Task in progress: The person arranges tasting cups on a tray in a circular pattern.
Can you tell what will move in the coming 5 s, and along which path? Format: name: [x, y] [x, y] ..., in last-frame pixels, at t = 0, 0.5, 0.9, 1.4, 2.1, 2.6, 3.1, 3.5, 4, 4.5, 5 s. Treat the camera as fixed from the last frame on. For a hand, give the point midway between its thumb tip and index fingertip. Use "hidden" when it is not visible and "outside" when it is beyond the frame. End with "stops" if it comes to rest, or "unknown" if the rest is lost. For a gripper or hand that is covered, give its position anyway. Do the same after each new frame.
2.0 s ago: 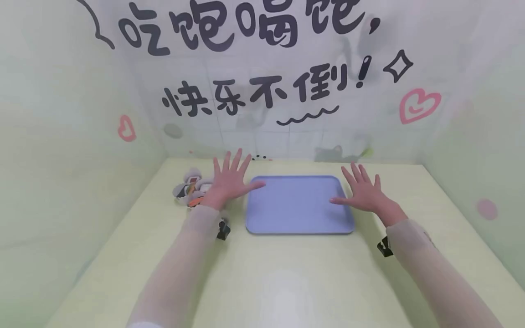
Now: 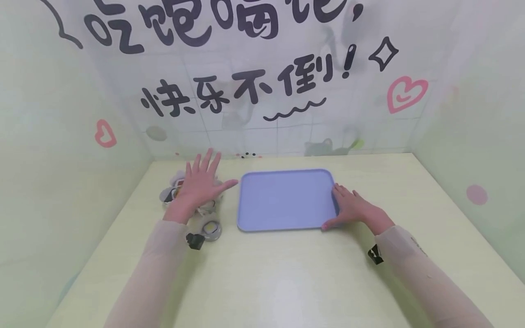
paper cup with yellow egg sushi: [211, 229] [211, 229] [211, 229] [211, 229] [211, 229] [209, 229] [209, 227] [215, 221] [229, 214] [250, 203] [261, 192]
left hand: [220, 166] [204, 178] [194, 193] [191, 212] [199, 223] [205, 227] [205, 224] [210, 217] [224, 211] [246, 200] [257, 190]

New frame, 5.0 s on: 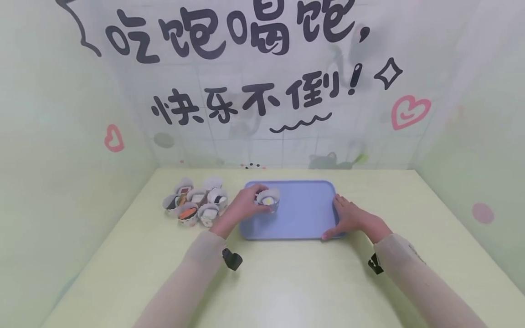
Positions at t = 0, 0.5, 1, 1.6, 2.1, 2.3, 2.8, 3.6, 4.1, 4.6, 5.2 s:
paper cup with yellow egg sushi: [267, 200] [275, 194] [281, 188] [284, 188] stops
left hand: [262, 198] [269, 192] [275, 186] [277, 186] [277, 185] [278, 184] [278, 181] [259, 178] [244, 183] [216, 196] [194, 215]

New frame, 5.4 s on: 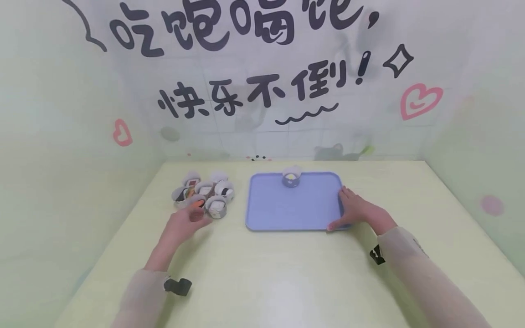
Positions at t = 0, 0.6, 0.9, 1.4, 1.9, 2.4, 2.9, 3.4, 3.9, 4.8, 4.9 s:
paper cup with white sushi: [216, 208] [217, 208] [221, 209] [222, 207] [240, 199] [273, 192] [295, 194] [300, 192] [302, 189] stops
left hand: [200, 214] [207, 214] [209, 210] [213, 205] [232, 197] [267, 190] [288, 194] [292, 192] stops

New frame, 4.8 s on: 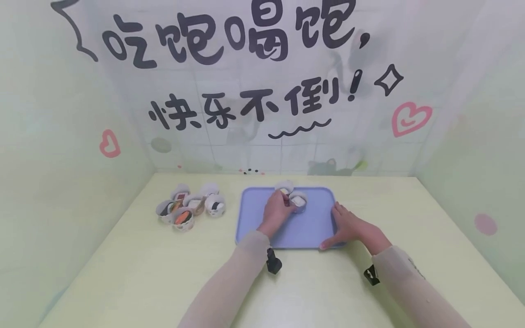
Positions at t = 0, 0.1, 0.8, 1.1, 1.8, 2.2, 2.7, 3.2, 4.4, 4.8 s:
left hand: [285, 204] [284, 205] [280, 202] [272, 197] [259, 188] [246, 188] [231, 190] [206, 191] [168, 194] [152, 200]

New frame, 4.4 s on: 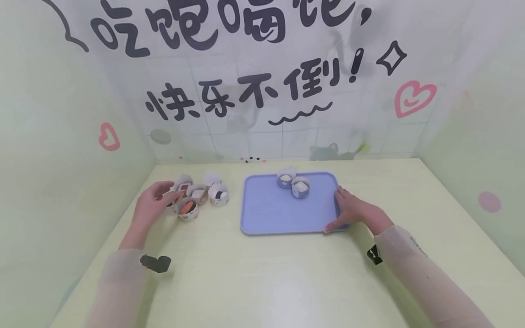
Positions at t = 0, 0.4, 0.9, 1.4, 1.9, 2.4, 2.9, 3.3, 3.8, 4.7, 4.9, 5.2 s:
paper cup with seaweed hand roll: [172, 202] [172, 202] [172, 202] [170, 202] [166, 202] [158, 196] [160, 187] [175, 183] [188, 179] [220, 183] [225, 185] [231, 187]
left hand: [170, 187] [155, 193] [157, 207] [163, 203] [159, 202] [148, 196] [150, 187] [163, 183] [179, 179] [210, 183] [214, 185] [221, 187]

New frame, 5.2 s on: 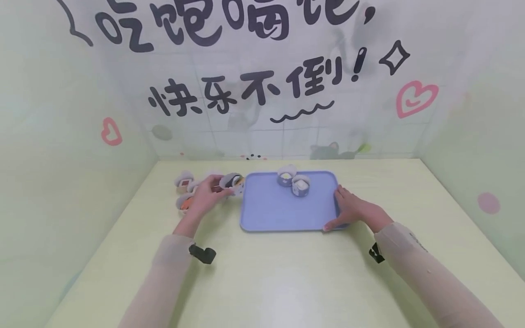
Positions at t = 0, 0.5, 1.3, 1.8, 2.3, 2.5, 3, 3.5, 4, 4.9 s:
paper cup with seaweed hand roll: [232, 183] [243, 188] [263, 192] [278, 194] [290, 196] [293, 197] [299, 198] [303, 197] stops
left hand: [222, 184] [233, 186] [253, 191] [267, 193] [279, 195] [283, 195] [289, 196] [293, 194] [293, 192] [281, 189]

